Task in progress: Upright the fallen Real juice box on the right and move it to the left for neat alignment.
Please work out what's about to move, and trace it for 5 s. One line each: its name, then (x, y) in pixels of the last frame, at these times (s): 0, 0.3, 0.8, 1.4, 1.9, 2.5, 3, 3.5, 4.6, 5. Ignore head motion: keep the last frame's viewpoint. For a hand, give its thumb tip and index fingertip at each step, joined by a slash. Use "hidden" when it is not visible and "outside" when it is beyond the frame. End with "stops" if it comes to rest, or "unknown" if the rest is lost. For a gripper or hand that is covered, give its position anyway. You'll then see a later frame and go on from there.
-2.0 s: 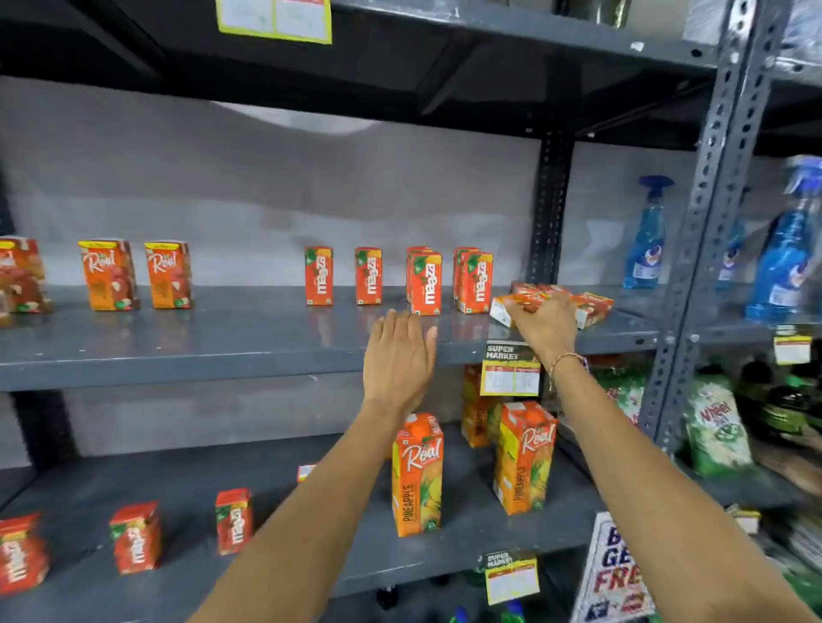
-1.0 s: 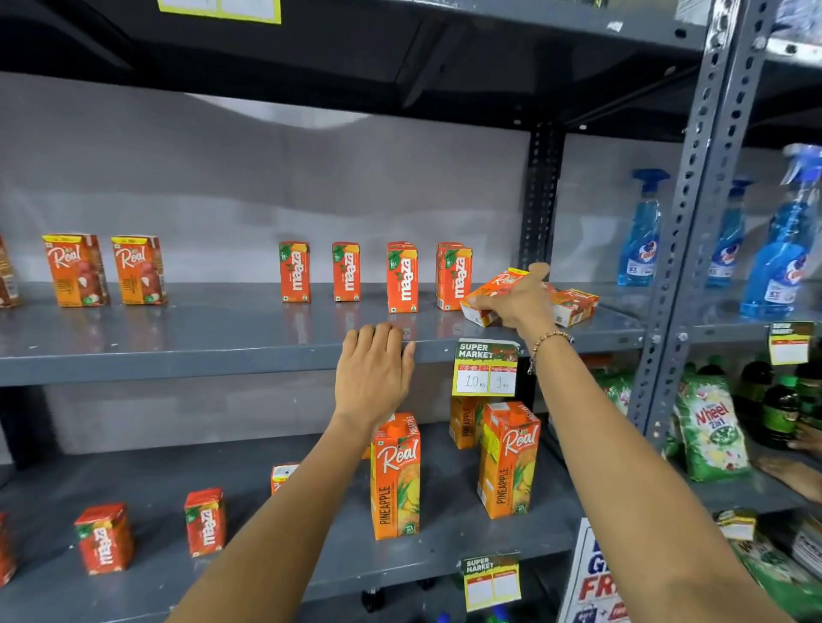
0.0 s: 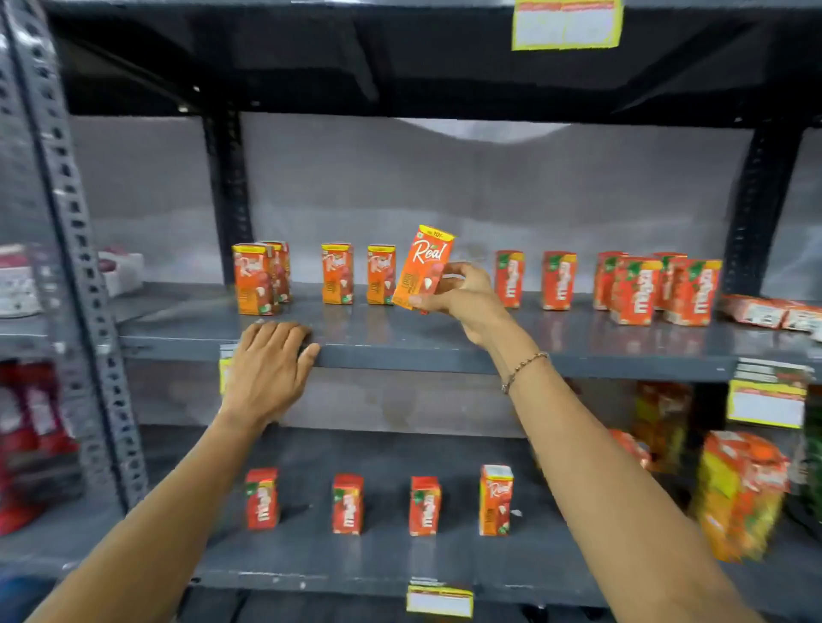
small orange Real juice box: (423, 267) (335, 282) (313, 279) stops
small orange Real juice box: outside outside outside outside outside outside outside (765, 299) (366, 282) (366, 282)
left hand: (312, 341)/(297, 345) (239, 335)/(234, 340) (236, 337)/(236, 342) (276, 328)/(275, 348) (589, 358)/(565, 357) (714, 360)/(689, 355) (715, 362)/(688, 354) (625, 358)/(594, 356) (300, 342)/(291, 343) (301, 344)/(293, 341)
right hand: (410, 308)/(431, 277) (328, 313)/(349, 282) (308, 306)/(328, 275) (368, 308)/(379, 286) (776, 315)/(770, 311) outside outside (739, 327)/(742, 304) (352, 306)/(375, 272) (355, 312)/(376, 283)

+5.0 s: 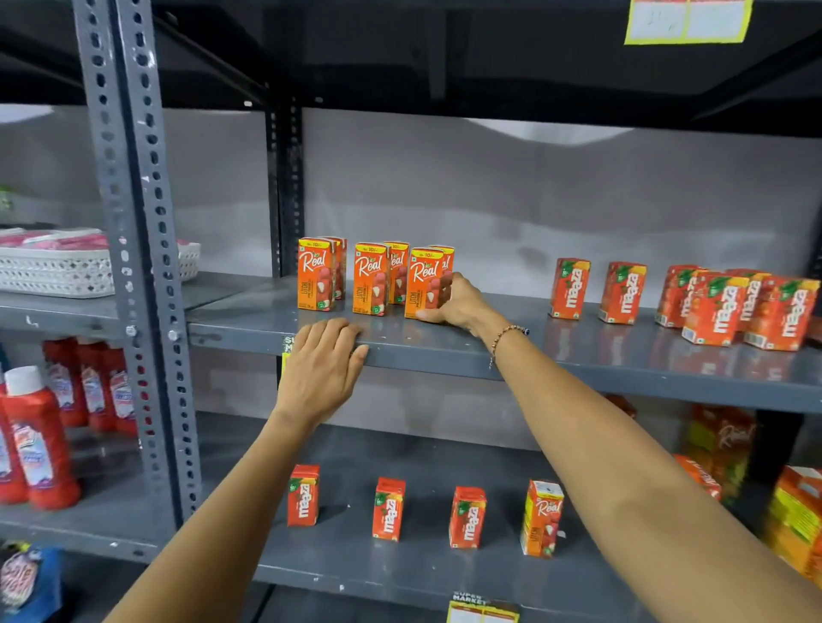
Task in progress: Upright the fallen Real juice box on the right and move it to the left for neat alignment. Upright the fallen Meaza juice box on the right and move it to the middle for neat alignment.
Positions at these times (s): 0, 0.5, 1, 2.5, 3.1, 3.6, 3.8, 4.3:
small red Maaza juice box: outside outside outside outside (585, 289) (562, 294) stops
left hand: (362, 342)/(351, 339) (500, 356)/(483, 354) (733, 384)/(700, 377) (663, 375)/(629, 364) (509, 356)/(489, 348) (512, 356)/(493, 349) (514, 357)/(492, 350) (645, 375)/(623, 363)
right hand: (411, 313)/(431, 284) (643, 321)/(644, 316) outside outside (566, 319)/(586, 302) (549, 324)/(567, 301) (568, 323)/(580, 309) outside

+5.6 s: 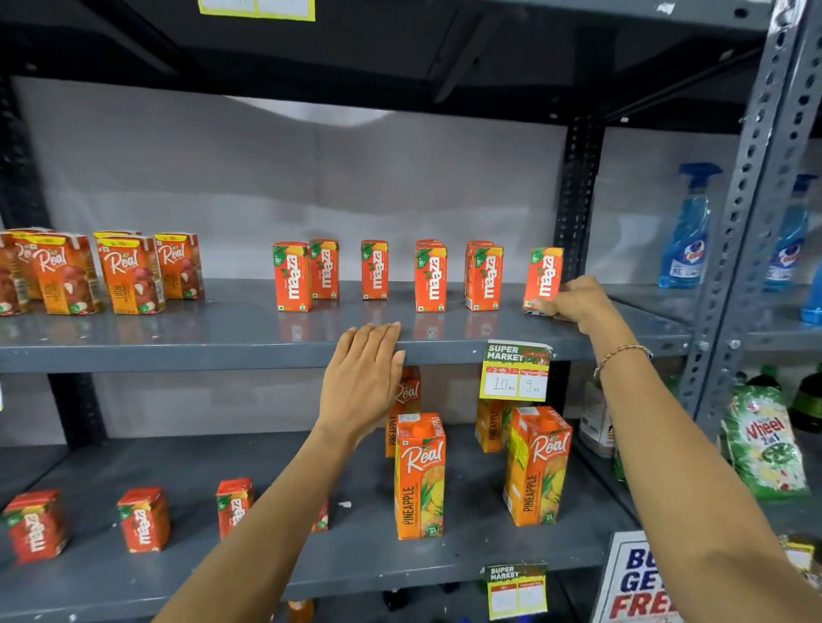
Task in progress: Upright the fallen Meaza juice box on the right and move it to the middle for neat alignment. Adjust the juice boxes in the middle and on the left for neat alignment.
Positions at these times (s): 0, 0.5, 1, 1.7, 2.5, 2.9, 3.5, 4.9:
small orange Real juice box: (66, 274) (66, 274) (66, 274) (66, 274) (66, 274) (66, 274) (66, 274) (91, 270)
small red Maaza juice box: (292, 276) (292, 276) (292, 276) (295, 270) (318, 272) (319, 271) (313, 275) (313, 275)
small red Maaza juice box: (543, 280) (380, 277) (348, 277) (357, 274) (373, 273) stops
left hand: (397, 353)/(387, 337) (226, 341)/(221, 339) (214, 335)/(210, 348) (320, 292)/(274, 280) (335, 292)/(298, 273) (337, 293)/(300, 274) (251, 299)/(241, 303) (112, 297)/(65, 273)
right hand: (529, 306)/(548, 297) (360, 313)/(382, 291) (328, 307)/(360, 279) (336, 298)/(371, 278) (354, 299)/(391, 277) (354, 298)/(391, 275) (305, 302)/(312, 306) (113, 297)/(169, 269)

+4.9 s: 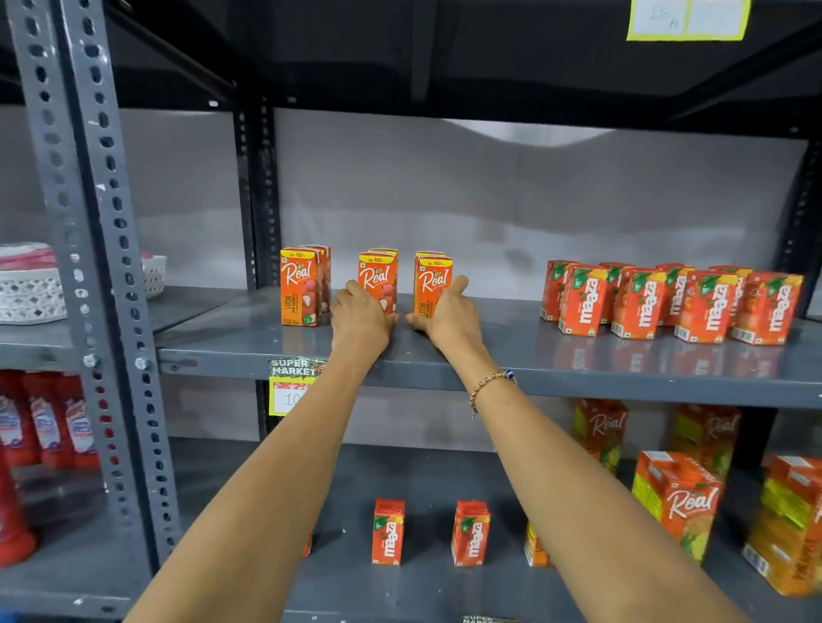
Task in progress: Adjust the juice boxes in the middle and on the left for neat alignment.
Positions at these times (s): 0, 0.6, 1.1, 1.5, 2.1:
left hand: (395, 313)/(354, 289) (413, 324)/(373, 296) (456, 317)/(405, 280) stops
right hand: (405, 314)/(447, 288) (501, 330)/(539, 309) (562, 325)/(596, 315) (558, 318)/(598, 299) (616, 325)/(680, 305)

